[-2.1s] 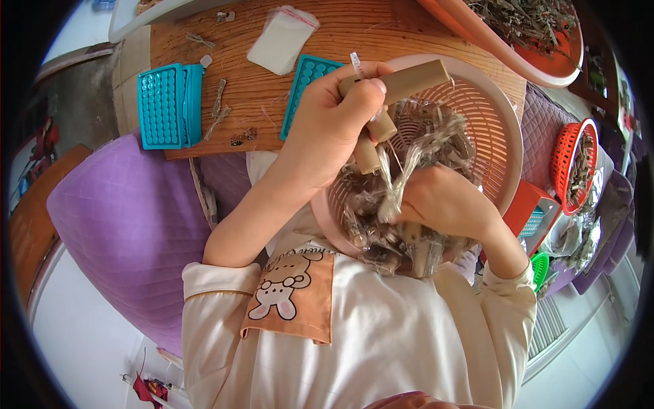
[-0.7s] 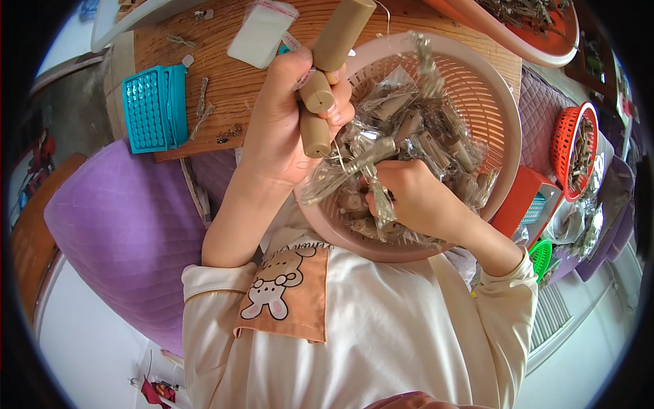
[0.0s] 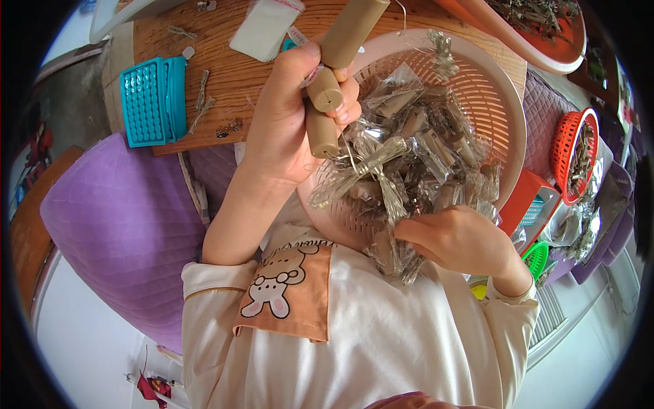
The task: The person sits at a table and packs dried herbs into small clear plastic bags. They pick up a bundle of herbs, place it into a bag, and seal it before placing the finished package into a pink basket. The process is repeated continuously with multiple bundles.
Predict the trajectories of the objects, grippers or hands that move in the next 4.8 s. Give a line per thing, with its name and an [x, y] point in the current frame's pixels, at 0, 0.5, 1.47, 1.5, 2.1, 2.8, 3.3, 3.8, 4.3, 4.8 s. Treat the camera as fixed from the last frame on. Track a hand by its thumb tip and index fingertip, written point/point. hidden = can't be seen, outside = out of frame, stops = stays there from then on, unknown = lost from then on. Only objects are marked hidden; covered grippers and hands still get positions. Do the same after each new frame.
bunch of brown tubes with wires: [328, 85] [329, 84] [210, 128] [203, 128] [244, 48] [252, 46] stops
brown tube with wire bundle: hidden hidden [426, 128] [402, 124] [297, 26] [314, 74] stops
brown tube with wire bundle: hidden hidden hidden hidden [387, 58] [486, 147] hidden hidden hidden hidden
pile of bagged brown tubes: [421, 169] [410, 166] [392, 181] [392, 181] [392, 181] [392, 181] [413, 170] [417, 185] [419, 182] [424, 172]
left hand: [299, 39]/[341, 50] [303, 35]/[343, 47] [182, 115]/[209, 94] [179, 118]/[205, 97] [240, 48]/[245, 41] [420, 168]/[426, 114] [419, 151]/[419, 102] [390, 231]/[408, 174] [408, 255]/[441, 269] [417, 254]/[452, 222]
right hand: [417, 247]/[408, 236] [427, 183]/[421, 177] [439, 158]/[424, 116] [413, 158]/[400, 115] [308, 25]/[311, 12] [487, 163]/[495, 129] [450, 179]/[473, 141] [433, 195]/[429, 155] [453, 252]/[451, 216] [462, 258]/[457, 229]

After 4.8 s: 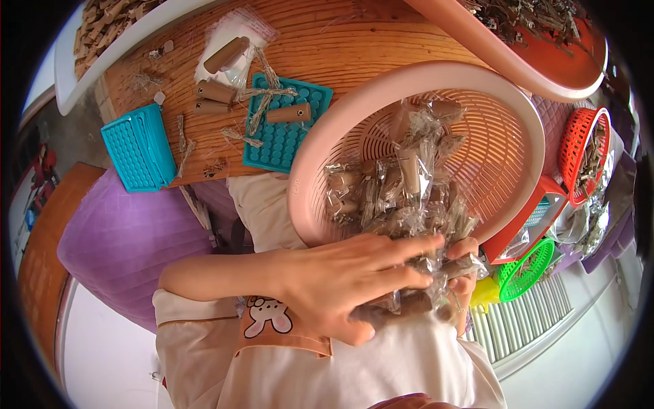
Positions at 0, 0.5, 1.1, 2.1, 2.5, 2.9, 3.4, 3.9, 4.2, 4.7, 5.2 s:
pink plastic basket: [416, 169] [416, 169] [416, 169] [416, 169] [416, 169] [415, 178] [418, 156] [408, 154] [404, 158] [410, 163] [411, 166]
brown tube with wire bundle: hidden hidden hidden hidden hidden [478, 247] [499, 212] [463, 247] stops
pile of bagged brown tubes: [404, 215] [407, 220] [407, 218] [383, 229] [381, 234] [397, 205] [397, 205] [402, 176] [402, 144] [418, 173] [416, 178]
left hand: [388, 301]/[427, 273] [359, 180]/[366, 166] [353, 204]/[364, 187] [177, 147]/[161, 124] [308, 183]/[290, 164] [292, 240]/[261, 218] [394, 257]/[414, 258] [398, 246]/[430, 222] [402, 176]/[436, 177] [431, 125]/[509, 113] [443, 140]/[516, 105]
right hand: [447, 285]/[445, 255] [421, 291]/[418, 275] [418, 298]/[414, 283] [432, 284]/[428, 261] [443, 276]/[441, 243] [497, 232]/[509, 164] [504, 214]/[518, 198] [466, 216]/[466, 204] [464, 218]/[460, 209] [466, 213]/[462, 198] [467, 211]/[461, 200]

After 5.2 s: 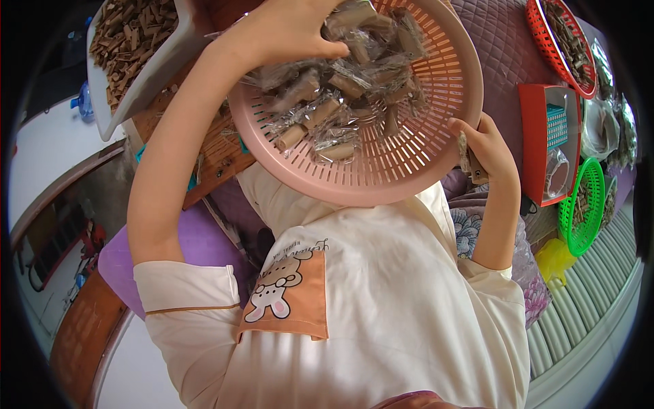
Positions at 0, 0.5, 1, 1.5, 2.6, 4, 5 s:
brown tube with wire bundle: [473, 164] [531, 165] [452, 139] [426, 159] hidden hidden hidden
pile of bagged brown tubes: [337, 82] [328, 74] [352, 100] [347, 104] [368, 102] [374, 127] [383, 147]
left hand: [342, 47]/outside [286, 56]/[258, 33] [369, 129]/[301, 84] [400, 153]/[332, 90] [448, 181]/[428, 91] [437, 181]/[461, 136] [387, 146]/[396, 123]
right hand: [450, 120]/[444, 118] [518, 108]/[504, 99] [402, 108]/[406, 74] [385, 133]/[374, 90] [460, 175]/[443, 112] [438, 205]/[447, 143] [408, 213]/[388, 186]

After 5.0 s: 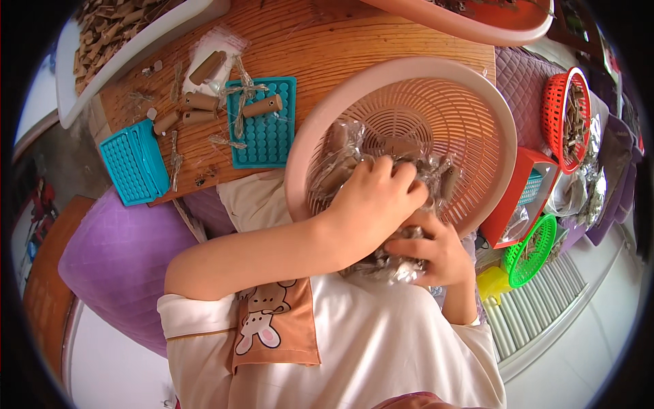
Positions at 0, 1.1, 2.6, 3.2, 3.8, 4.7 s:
brown tube with wire bundle: hidden [455, 223] [417, 172] [413, 173] [406, 182] [334, 173]
stack of clear plastic bags: [213, 61] [213, 61] [218, 55] [227, 54] [206, 73] [198, 80]
pile of bagged brown tubes: [388, 199] [375, 180] stops
left hand: [395, 205]/[411, 186] [362, 242]/[407, 248] [201, 66]/[199, 57] [216, 61]/[205, 55] [206, 94]/[185, 79] [265, 183]/[247, 147]
right hand: [400, 268]/[392, 249] [460, 176]/[480, 139] [452, 146]/[430, 150] [438, 141]/[424, 145] [407, 145]/[417, 147] [390, 156]/[350, 126]

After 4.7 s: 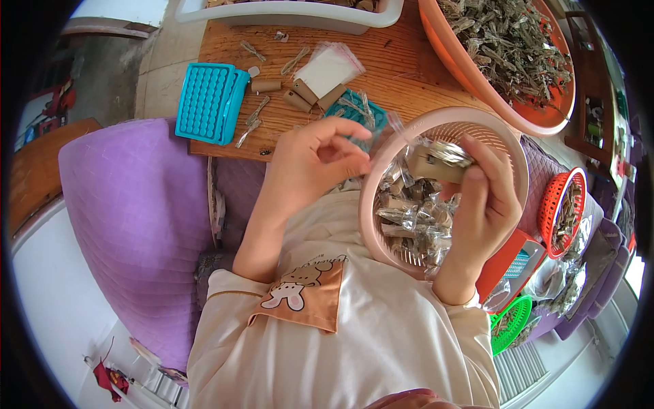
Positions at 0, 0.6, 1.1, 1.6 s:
brown tube with wire bundle: [437, 167] [404, 167] [411, 169] [385, 181]
small clear plastic bag: [376, 138] [385, 156] [394, 159] [387, 174]
left hand: [363, 165]/[360, 134] [390, 185]/[392, 141] [395, 184]/[392, 142] [391, 194]/[393, 151]
right hand: [470, 168]/[462, 142] [430, 166]/[424, 152] [437, 172]/[432, 159] [416, 180]/[412, 169]

